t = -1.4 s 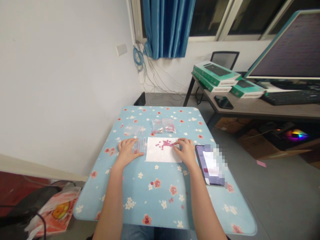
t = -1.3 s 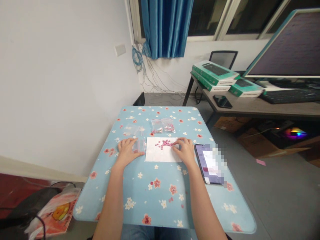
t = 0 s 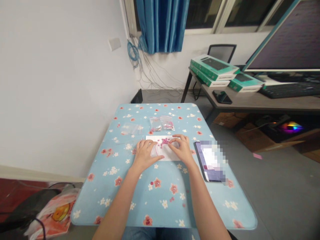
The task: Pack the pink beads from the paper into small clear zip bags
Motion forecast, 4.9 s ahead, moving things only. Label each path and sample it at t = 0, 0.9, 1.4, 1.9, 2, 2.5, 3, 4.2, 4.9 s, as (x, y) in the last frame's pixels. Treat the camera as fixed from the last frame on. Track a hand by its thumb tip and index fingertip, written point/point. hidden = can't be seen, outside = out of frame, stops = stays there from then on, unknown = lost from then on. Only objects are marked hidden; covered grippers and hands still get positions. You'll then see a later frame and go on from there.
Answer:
right hand: (169, 144)/(169, 144) (163, 148)/(163, 147) (163, 148)/(163, 148) (161, 147)/(161, 148) (160, 148)/(160, 149) (162, 147)/(161, 147) (163, 146)/(163, 147) (158, 149)/(158, 150) (160, 146)/(160, 144)

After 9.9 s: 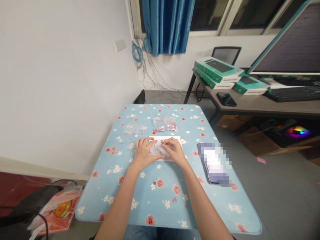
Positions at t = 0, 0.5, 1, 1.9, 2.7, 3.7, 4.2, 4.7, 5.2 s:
left hand: (163, 157)/(157, 142) (163, 157)/(158, 142) (162, 156)/(158, 142) (162, 156)/(158, 142) (163, 156)/(158, 142) (155, 149)/(153, 138) (146, 139)/(157, 137) (153, 143)/(153, 144) (152, 144)/(152, 145)
right hand: (162, 145)/(161, 144) (161, 146)/(159, 145) (163, 145)/(162, 141) (165, 144)/(164, 142) (163, 143)/(162, 141) (163, 145)/(161, 142) (162, 145)/(161, 147) (166, 142)/(166, 145) (167, 141)/(167, 144)

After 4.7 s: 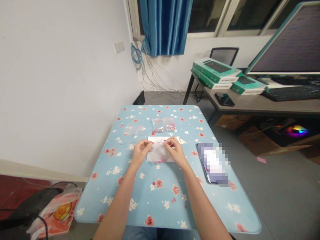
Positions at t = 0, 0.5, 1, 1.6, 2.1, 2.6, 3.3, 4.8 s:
small clear zip bag: (158, 152) (159, 150) (159, 150) (159, 151) (159, 152) (159, 152) (159, 153) (157, 126)
left hand: (152, 143)/(152, 145) (151, 144)/(151, 146) (151, 144)/(151, 145) (152, 144)/(153, 146) (153, 145)/(153, 145) (154, 145)/(154, 146) (155, 145)/(154, 146) (156, 150)/(158, 144)
right hand: (165, 143)/(165, 146) (166, 141)/(166, 144) (166, 142)/(165, 145) (163, 144)/(162, 144) (162, 144)/(161, 145) (160, 145)/(160, 146) (162, 145)/(161, 147) (161, 125)/(161, 118)

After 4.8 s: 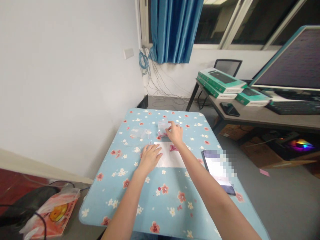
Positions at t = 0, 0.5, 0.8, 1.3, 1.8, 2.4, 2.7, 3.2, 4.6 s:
small clear zip bag: (136, 147) (136, 147) (136, 147) (143, 147) (145, 147) (159, 154) (162, 155) stops
left hand: (162, 154)/(164, 149) (162, 154)/(163, 147) (160, 153)/(161, 147) (153, 156)/(148, 141) (155, 154)/(149, 142) (168, 162)/(162, 149) (170, 164)/(165, 151) stops
right hand: (167, 129)/(167, 123) (184, 138)/(184, 136) (185, 145)/(185, 144) (184, 145)/(183, 144) (185, 145)/(184, 144) (181, 150)/(179, 148) (181, 150)/(179, 148) (180, 150)/(179, 149) (177, 161)/(177, 159)

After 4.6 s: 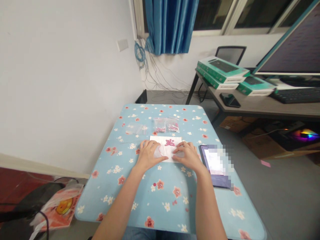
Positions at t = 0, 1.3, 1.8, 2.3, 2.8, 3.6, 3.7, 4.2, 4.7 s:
right hand: (174, 156)/(173, 154) (164, 150)/(163, 149) (178, 146)/(177, 144) (175, 146)/(175, 146) (168, 148)/(167, 147) (176, 145)/(175, 142) (176, 145)/(175, 142) (175, 145)/(174, 143) (172, 144)/(171, 144)

